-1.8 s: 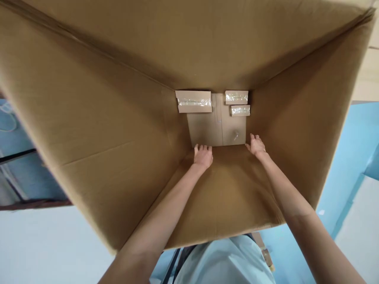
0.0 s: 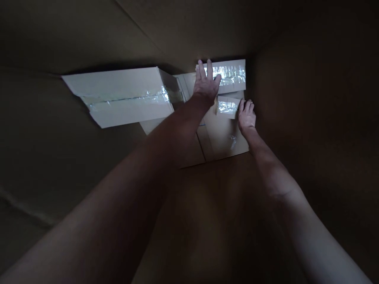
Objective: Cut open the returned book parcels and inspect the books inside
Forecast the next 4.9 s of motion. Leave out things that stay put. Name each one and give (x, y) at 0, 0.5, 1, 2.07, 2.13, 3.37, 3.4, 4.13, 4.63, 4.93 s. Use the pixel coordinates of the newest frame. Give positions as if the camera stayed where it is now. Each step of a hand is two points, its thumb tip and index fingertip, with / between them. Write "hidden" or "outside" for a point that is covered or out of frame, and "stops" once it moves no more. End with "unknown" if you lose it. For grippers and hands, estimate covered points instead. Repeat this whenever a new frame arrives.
small taped cardboard parcel: (224, 77) (207, 111) (164, 257) hidden hidden hidden hidden hidden hidden hidden
smallest taped cardboard parcel: (229, 107) (234, 122) (232, 210) hidden hidden hidden hidden hidden hidden hidden
left hand: (231, 100)/(220, 76) (216, 134)/(195, 120) (203, 225)/(170, 214) unknown
right hand: (235, 112)/(243, 98) (239, 133)/(247, 122) (223, 214)/(235, 187) unknown

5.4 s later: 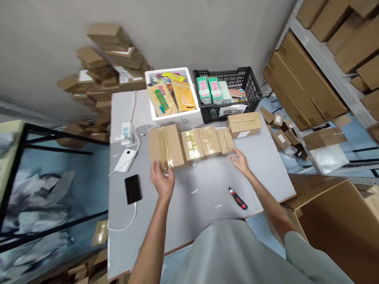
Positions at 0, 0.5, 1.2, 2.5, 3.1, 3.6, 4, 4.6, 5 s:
long taped parcel with white label: (244, 125) (243, 124) (256, 159) (209, 217) (205, 214) (209, 208) (210, 208) (205, 216) (205, 214)
left hand: (172, 165)/(162, 159) (223, 163)/(226, 150) (222, 162)/(225, 151) (185, 243)/(188, 229) (192, 233)/(190, 224) (190, 223)/(189, 215) (189, 227)/(195, 224) (183, 225)/(183, 219) (179, 221)/(183, 217)
right hand: (229, 156)/(230, 149) (232, 129)/(235, 118) (247, 165)/(258, 148) (223, 236)/(236, 207) (222, 223)/(224, 205) (225, 210)/(225, 201) unknown

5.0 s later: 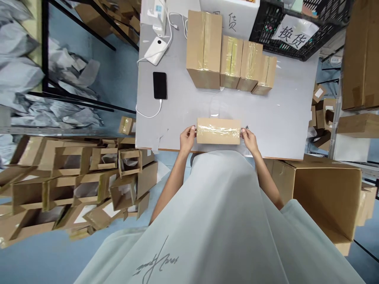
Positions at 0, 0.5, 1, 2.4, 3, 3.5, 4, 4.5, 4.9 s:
left hand: (194, 126)/(196, 127) (212, 131)/(193, 121) (204, 128)/(193, 121) (216, 130)/(214, 129) (212, 129)/(212, 129) (214, 129)/(214, 129) (197, 135)/(197, 129) (200, 131)/(199, 129) (200, 138)/(200, 134)
right hand: (243, 129)/(238, 131) (236, 138)/(238, 133) (236, 138)/(236, 133) (235, 143)/(235, 132) (234, 143)/(235, 132) (235, 143)/(234, 132) (234, 144)/(237, 132) (241, 130)/(236, 129) (241, 139)/(238, 136)

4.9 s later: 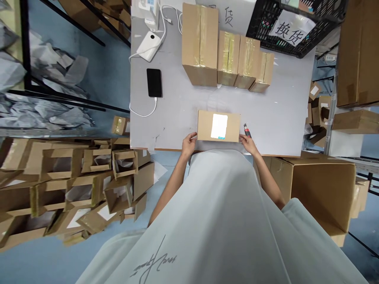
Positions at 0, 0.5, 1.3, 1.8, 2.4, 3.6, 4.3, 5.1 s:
long taped parcel with white label: (219, 126) (217, 124) (218, 130) (232, 133) (214, 131) (216, 130) (218, 123) (221, 122)
left hand: (197, 137)/(198, 133) (199, 133)/(197, 130) (193, 125)/(195, 130) (210, 128)/(210, 131) (200, 126)/(196, 124) unknown
right hand: (239, 137)/(236, 134) (238, 133)/(235, 134) (236, 130)/(237, 132) (247, 131)/(246, 128) (228, 131)/(226, 129) (228, 135)/(229, 130) (239, 113)/(228, 114) unknown

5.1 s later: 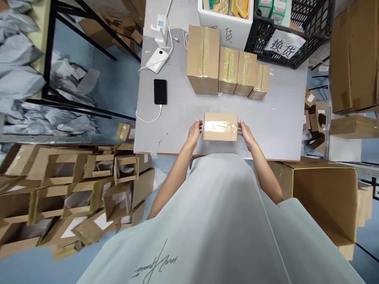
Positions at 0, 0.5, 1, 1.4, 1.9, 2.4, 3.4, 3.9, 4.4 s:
small taped cardboard parcel: (246, 73) (246, 73) (246, 73) (246, 73) (246, 73) (246, 73) (270, 82) (278, 75) (278, 75)
smallest taped cardboard parcel: (261, 81) (261, 81) (261, 81) (261, 81) (261, 81) (261, 81) (286, 85) (292, 81) (292, 81)
large taped cardboard parcel: (203, 58) (203, 58) (203, 58) (203, 58) (203, 58) (203, 58) (233, 69) (242, 64) (242, 64)
medium taped cardboard parcel: (228, 69) (228, 69) (228, 69) (228, 69) (228, 69) (228, 69) (254, 77) (263, 71) (263, 71)

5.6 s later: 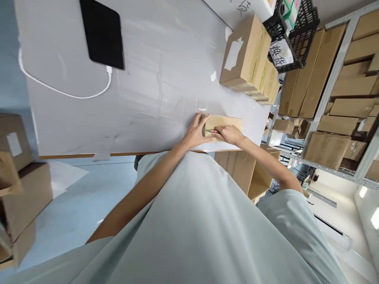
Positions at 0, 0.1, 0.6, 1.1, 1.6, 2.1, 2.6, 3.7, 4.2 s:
red and black utility knife: (220, 132) (219, 131) (223, 134) (238, 136) (269, 141) (258, 147) (258, 144) (265, 140) (270, 138)
left hand: (214, 140)/(210, 116) (216, 140)/(212, 117) (214, 139)/(213, 117) (214, 139)/(207, 113) (211, 136)/(197, 109) (216, 126)/(222, 114) (217, 126)/(222, 112) (220, 132)/(224, 113) (220, 134)/(225, 115)
right hand: (211, 134)/(217, 132) (212, 135)/(218, 132) (218, 133)/(221, 131) (221, 131)/(221, 129) (253, 133)/(254, 133) (239, 132)/(237, 137) (235, 134)/(234, 135) (244, 132)/(239, 133) (254, 133)/(252, 133)

